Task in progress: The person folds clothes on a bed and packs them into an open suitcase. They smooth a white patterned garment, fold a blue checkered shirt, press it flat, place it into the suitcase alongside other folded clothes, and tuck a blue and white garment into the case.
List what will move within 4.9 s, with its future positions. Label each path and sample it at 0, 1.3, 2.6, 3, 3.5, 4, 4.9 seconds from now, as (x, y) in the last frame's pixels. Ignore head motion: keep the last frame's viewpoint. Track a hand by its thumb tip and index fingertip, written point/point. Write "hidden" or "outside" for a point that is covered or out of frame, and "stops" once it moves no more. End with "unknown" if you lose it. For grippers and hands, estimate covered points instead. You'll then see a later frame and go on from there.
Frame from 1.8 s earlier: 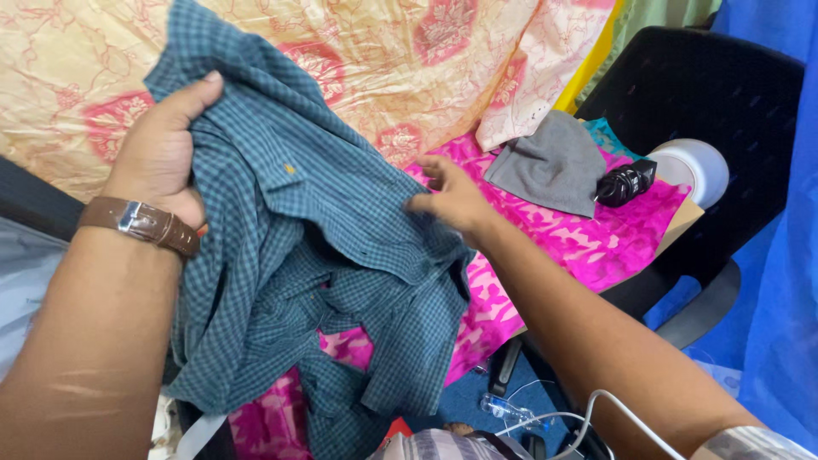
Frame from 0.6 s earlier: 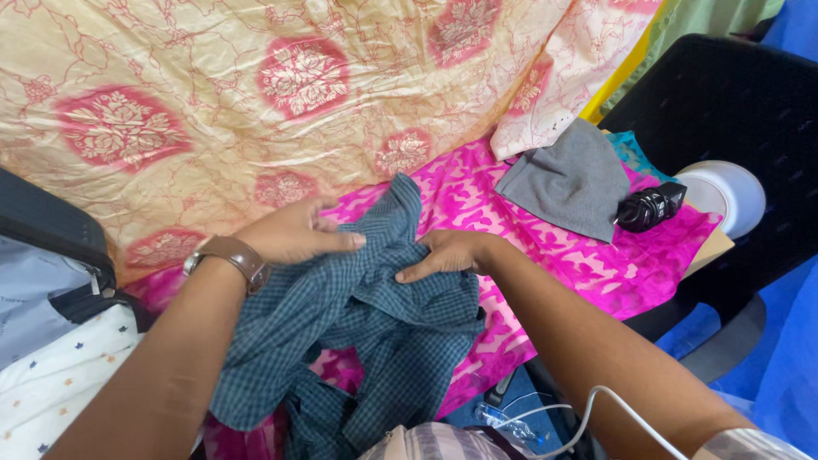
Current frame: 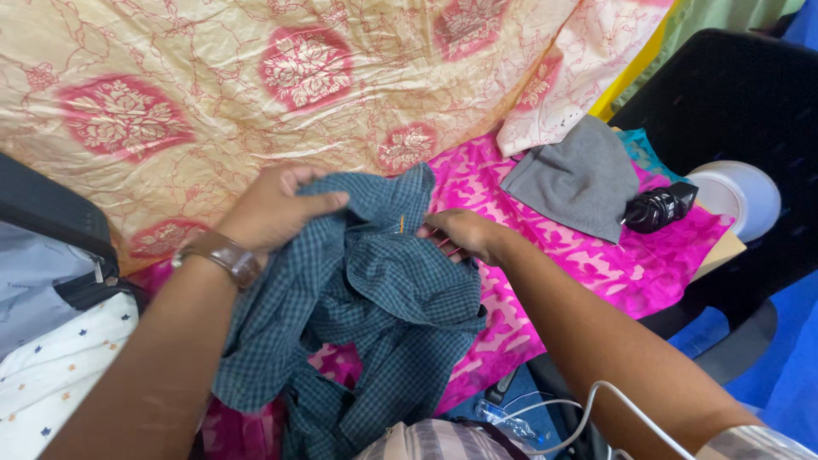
blue checkered shirt: (358, 300) (327, 292) (320, 262) (328, 274) (335, 317) (329, 266) (335, 242)
left hand: (339, 202)/(345, 190) (255, 214)/(257, 219) (192, 158)/(219, 160) (249, 155)/(261, 142) (287, 235)/(301, 232) (227, 135)/(252, 112) (249, 137)/(263, 73)
right hand: (426, 219)/(420, 239) (371, 131)/(386, 127) (421, 150)/(413, 127) (403, 147)/(418, 116) (382, 198)/(398, 203) (386, 126)/(374, 120) (386, 200)/(378, 182)

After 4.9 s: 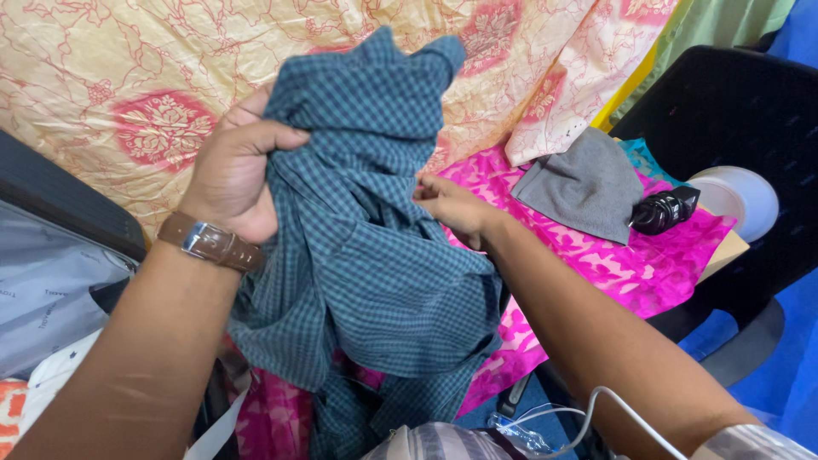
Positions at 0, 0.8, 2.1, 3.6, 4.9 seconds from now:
blue checkered shirt: (364, 243) (325, 243) (352, 250) (363, 187) (460, 235)
left hand: (299, 140)/(314, 83) (198, 79)/(193, 41) (281, 102)/(314, 100) (222, 134)/(210, 78) (344, 206)/(345, 204)
right hand: (407, 205)/(399, 189) (382, 187)/(385, 210) (354, 181)/(356, 148) (505, 60)/(508, 40) (653, 128)/(621, 115)

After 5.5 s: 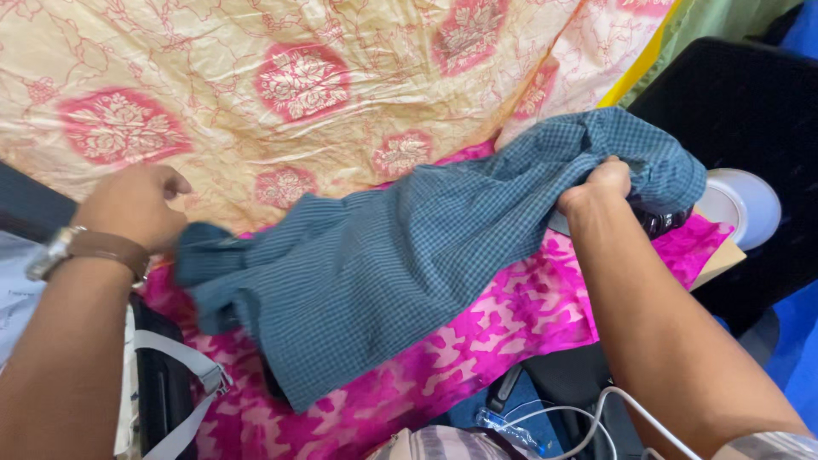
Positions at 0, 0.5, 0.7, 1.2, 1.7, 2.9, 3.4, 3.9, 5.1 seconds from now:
blue checkered shirt: (422, 243) (423, 250) (419, 245) (409, 215) (399, 153) (449, 221) (374, 242) (366, 271) (382, 256)
left hand: (173, 214)/(183, 188) (339, 330)/(304, 259) (373, 332)/(334, 266) (519, 290)/(522, 245) (279, 215)/(252, 193) (385, 308)/(369, 285) (341, 312)/(334, 335) (349, 267)/(340, 265) (401, 269)/(368, 233)
right hand: (605, 157)/(576, 137) (607, 168)/(583, 149) (600, 153)/(565, 133) (586, 60)/(524, 51) (647, 62)/(593, 38) (586, 96)/(629, 63) (354, 268)/(333, 205) (397, 218)/(397, 211) (446, 203)/(451, 217)

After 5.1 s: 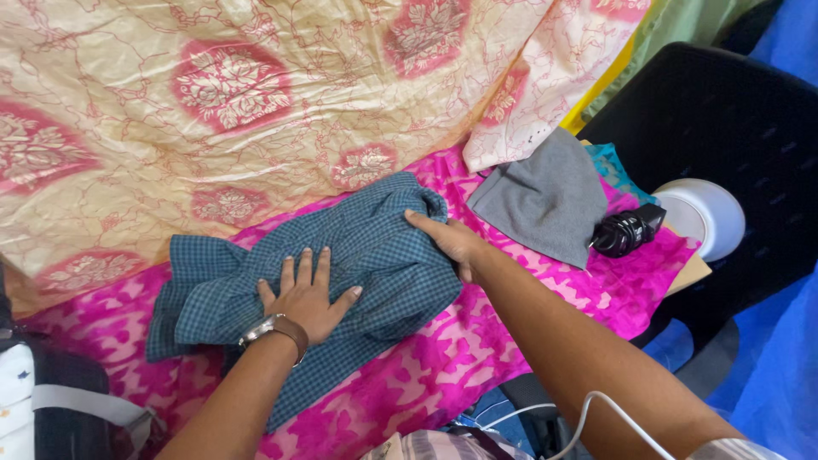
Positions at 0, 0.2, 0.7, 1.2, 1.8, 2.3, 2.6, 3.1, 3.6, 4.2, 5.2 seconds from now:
blue checkered shirt: (339, 275) (332, 279) (355, 257) (356, 262) (309, 274) (264, 292) (264, 298) (268, 313) (272, 312) (270, 311) (276, 318)
left hand: (359, 290)/(323, 249) (352, 290)/(322, 248) (335, 294)/(308, 248) (354, 302)/(317, 232) (349, 336)/(336, 276) (280, 385)/(281, 346) (232, 396)/(223, 389) (253, 286)/(238, 242) (281, 277)/(263, 224) (308, 287)/(294, 237) (288, 300)/(268, 251)
right hand: (408, 218)/(416, 229) (402, 235)/(417, 219) (428, 186)/(431, 152) (425, 191)/(442, 142) (297, 238)/(306, 172) (209, 340)/(166, 303) (200, 352)/(186, 336) (267, 262)/(255, 235) (270, 270)/(267, 226) (290, 270)/(299, 227) (264, 271)/(275, 229)

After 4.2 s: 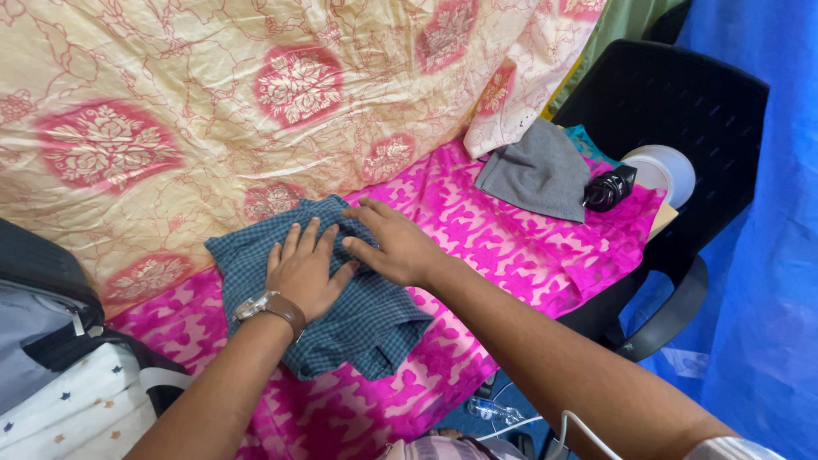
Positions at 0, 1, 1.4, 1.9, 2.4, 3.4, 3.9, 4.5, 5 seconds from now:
blue checkered shirt: (326, 291) (327, 300) (326, 300) (327, 303) stops
left hand: (353, 268)/(332, 227) (331, 286)/(302, 248) (333, 293)/(300, 252) (338, 305)/(302, 261) (349, 330)/(307, 261) (351, 333)/(298, 259) (340, 347)/(306, 266) (340, 344)/(301, 263) (340, 348)/(283, 266)
right hand: (348, 246)/(346, 211) (324, 249)/(324, 215) (311, 282)/(301, 244) (324, 288)/(311, 254) (326, 304)/(317, 262) (321, 301)/(324, 251) (321, 304)/(328, 243) (339, 264)/(344, 224) (337, 265)/(356, 269)

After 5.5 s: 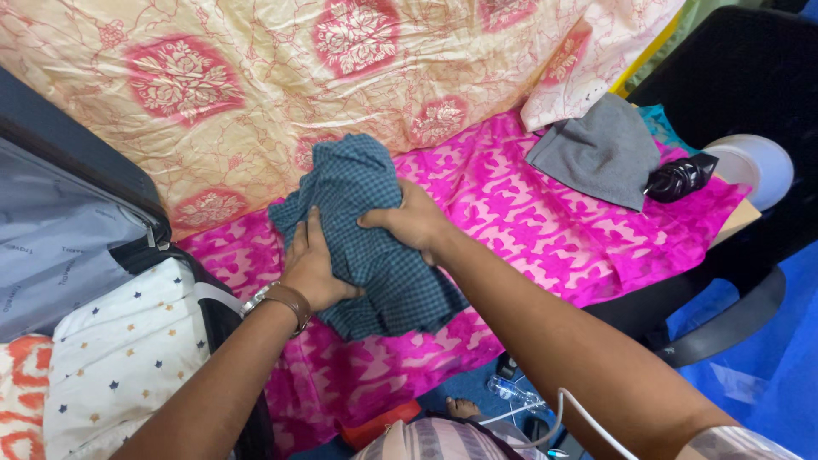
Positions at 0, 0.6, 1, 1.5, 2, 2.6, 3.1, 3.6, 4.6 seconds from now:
blue checkered shirt: (364, 243) (432, 200) (407, 236) (412, 245) (412, 255) (421, 206) (430, 241) (430, 248) (435, 223)
left hand: (363, 296)/(307, 206) (369, 222)/(332, 199) (387, 240)/(359, 203) (446, 276)/(423, 199) (442, 305)/(421, 214) (366, 109)/(350, 109) (390, 199)/(388, 210) (391, 223)/(374, 234) (386, 191)/(385, 199)
right hand: (360, 221)/(363, 193) (384, 253)/(390, 202) (435, 302)/(405, 231) (447, 231)/(443, 218) (444, 211)/(457, 227) (411, 167)/(405, 162) (406, 273)/(392, 240) (462, 223)/(463, 186) (449, 153)/(446, 168)

